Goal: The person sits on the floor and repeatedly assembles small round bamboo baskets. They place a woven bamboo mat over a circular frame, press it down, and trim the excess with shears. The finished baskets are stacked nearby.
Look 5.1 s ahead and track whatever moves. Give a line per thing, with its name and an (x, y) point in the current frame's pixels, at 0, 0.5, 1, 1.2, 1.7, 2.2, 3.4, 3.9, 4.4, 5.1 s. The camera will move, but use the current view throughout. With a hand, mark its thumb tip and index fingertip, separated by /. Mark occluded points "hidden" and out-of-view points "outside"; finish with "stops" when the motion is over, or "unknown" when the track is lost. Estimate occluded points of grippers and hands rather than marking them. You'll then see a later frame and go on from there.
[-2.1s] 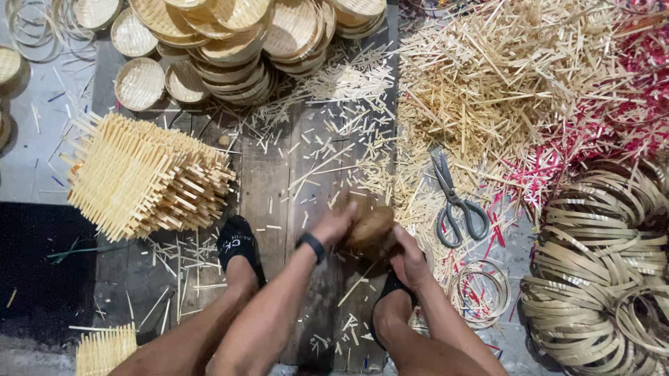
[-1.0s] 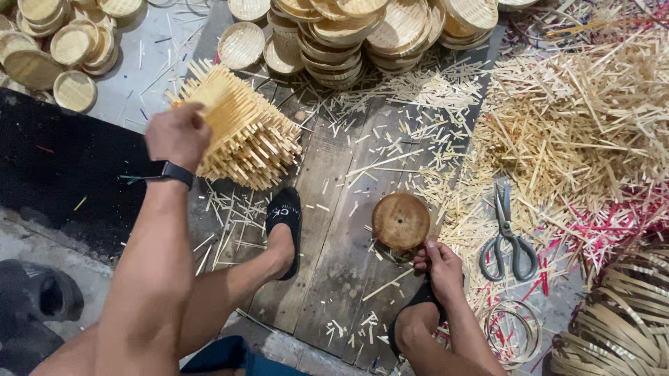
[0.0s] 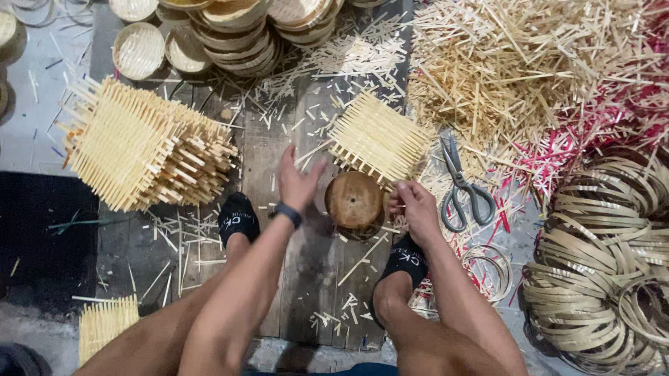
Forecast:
woven bamboo mat: hidden hidden (410, 142) (389, 159) (358, 197) stops
woven bamboo mat: (378, 138) (382, 139) (323, 109) (260, 111) (269, 133) stops
thin bamboo ring: hidden hidden hidden hidden hidden hidden (492, 234) (429, 313) (377, 309) (350, 229)
left hand: (325, 155)/(291, 137) (350, 135)/(329, 133) (266, 121)/(260, 122) (227, 155)/(230, 151) (331, 197)/(326, 188) (331, 199)/(325, 188) (397, 221)/(395, 202) (402, 237)/(413, 241) (330, 182)/(341, 239) (330, 178)/(325, 185)
right hand: (400, 185)/(392, 187) (400, 161)/(413, 160) (436, 161)/(435, 161) (431, 181)/(431, 182) (397, 201)/(395, 195) (385, 202)/(388, 196) (511, 237)/(517, 237) (445, 273)/(455, 259) (356, 257)/(360, 253) (385, 186)/(379, 208)

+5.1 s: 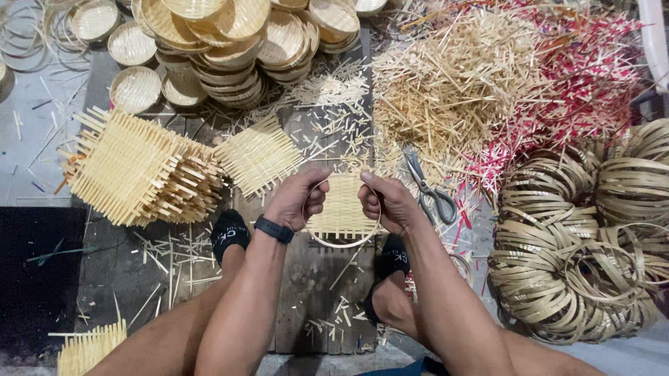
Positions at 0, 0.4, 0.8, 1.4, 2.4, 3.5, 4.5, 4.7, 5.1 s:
left hand: (323, 171)/(320, 177) (310, 173)/(309, 188) (314, 195)/(310, 194) (316, 199)/(311, 194) (319, 197)/(314, 192) (347, 176)/(347, 173) (347, 170)/(340, 174) stops
right hand: (368, 175)/(364, 195) (376, 176)/(364, 192) (366, 199)/(370, 198) (364, 198)/(368, 194) (361, 198)/(366, 193) (334, 220)/(335, 234) (337, 224)/(336, 239) (363, 185)/(367, 192) (358, 181)/(367, 192)

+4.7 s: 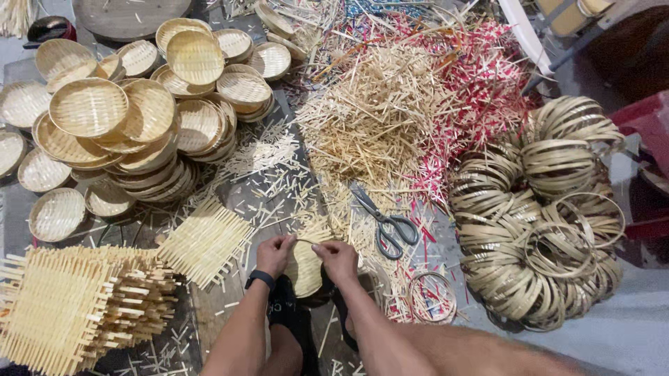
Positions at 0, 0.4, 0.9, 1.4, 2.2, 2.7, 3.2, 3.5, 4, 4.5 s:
gray metal shears: (380, 218) (380, 218) (380, 218) (380, 218) (385, 226) (348, 245) (345, 241) (350, 241) (344, 241) (345, 242)
left hand: (296, 233)/(292, 236) (295, 234)/(295, 236) (276, 256)/(271, 258) (303, 253)/(293, 236) (313, 276)/(309, 248) (322, 271)/(296, 242) (312, 278)/(309, 238) (314, 270)/(295, 246) (307, 273)/(309, 244) (320, 275)/(317, 248)
right hand: (315, 244)/(321, 249) (310, 239)/(322, 247) (275, 245)/(290, 244) (384, 213)/(391, 204) (387, 247)/(393, 236) (359, 257)/(369, 237) (359, 249)/(370, 238) (363, 254)/(372, 234) (358, 252)/(364, 234) (359, 245)/(365, 234)

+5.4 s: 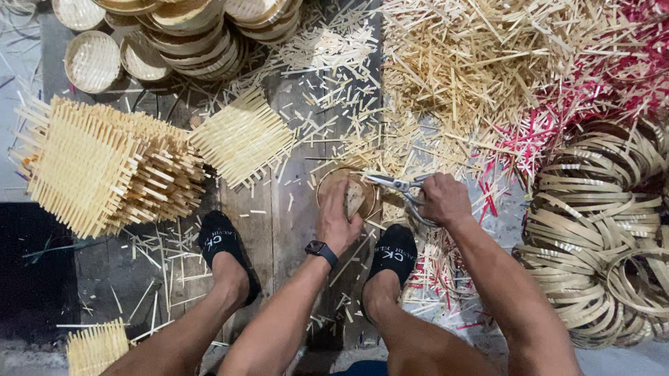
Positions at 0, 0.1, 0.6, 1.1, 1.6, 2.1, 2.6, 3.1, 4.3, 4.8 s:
round wooden mold: (348, 195) (349, 196) (348, 197) (348, 200) (360, 211) (360, 217) (356, 197) (355, 197) (374, 212) (346, 205)
woven bamboo mat: (347, 194) (348, 195) (348, 197) (348, 199) (359, 212) (360, 215) (355, 200) (353, 199) outside outside
thin bamboo ring: (347, 194) (348, 195) (348, 197) (348, 199) (359, 212) (360, 215) (355, 200) (353, 199) outside outside
gray metal shears: (402, 186) (402, 185) (399, 185) (409, 184) (447, 172) stops
left hand: (353, 214)/(343, 178) (354, 216)/(347, 180) (343, 217)/(363, 189) (346, 222)/(365, 197) (347, 182)/(342, 175) (351, 192)/(345, 188) (335, 212)/(342, 208) (338, 209)/(340, 207) (266, 92)/(276, 84) (322, 186)/(318, 180)
right hand: (416, 196)/(426, 184) (409, 202)/(427, 184) (408, 201)/(429, 187) (426, 193)/(431, 191) (394, 198)/(400, 187) (376, 194)/(379, 192) (379, 209)/(378, 212) (377, 205)/(377, 211) (382, 213)/(376, 212) (361, 205)/(361, 198)

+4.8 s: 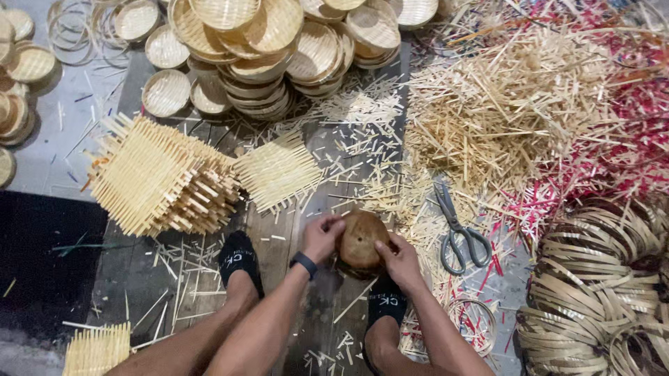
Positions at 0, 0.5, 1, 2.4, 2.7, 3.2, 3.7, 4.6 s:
woven bamboo mat: (278, 171) (284, 169) (361, 234) stops
thin bamboo ring: hidden hidden hidden (487, 286) (487, 284) (464, 279) (362, 304) (350, 253)
thin bamboo ring: hidden hidden hidden hidden (481, 288) (481, 281) (481, 274) (481, 274)
left hand: (342, 221)/(338, 215) (267, 181)/(261, 185) (332, 238)/(327, 233) (307, 221)/(293, 207) (316, 224)/(304, 210) (441, 269)/(447, 254) (338, 209)/(357, 249) (331, 205)/(338, 224)
right hand: (376, 243)/(376, 237) (375, 245)/(373, 246) (379, 241)/(383, 237) (508, 279)/(510, 282) (476, 255)/(473, 259) (476, 282)/(473, 271) (341, 270)/(340, 261) (387, 220)/(375, 234)

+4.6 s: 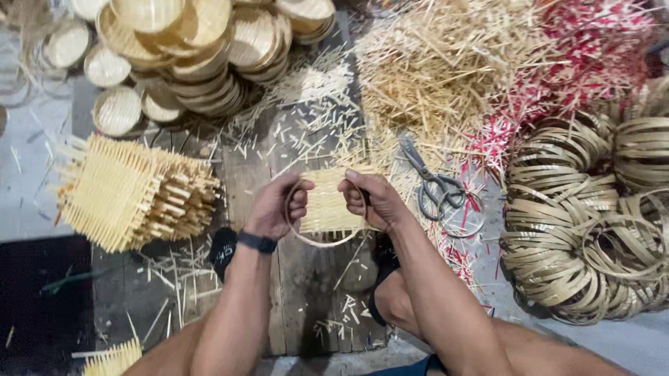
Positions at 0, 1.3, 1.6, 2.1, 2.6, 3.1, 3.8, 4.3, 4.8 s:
thin bamboo ring: (325, 213) (334, 202) (335, 202) (334, 203) (340, 201) (339, 199) (335, 201) (342, 202) (333, 196)
left hand: (296, 174)/(307, 190) (309, 199)/(304, 197) (310, 199)/(305, 196) (308, 199)/(305, 197) (333, 172)/(333, 170) (335, 168)/(333, 168) (319, 175)/(315, 180) (343, 187)/(339, 169) (338, 217)/(327, 192)
right hand: (351, 175)/(344, 191) (360, 193)/(364, 188) (358, 194)/(364, 188) (356, 196)/(361, 189) (331, 220)/(332, 231) (351, 178)/(358, 186) (358, 165)/(362, 173) (475, 193)/(486, 193) (421, 203)/(435, 194)

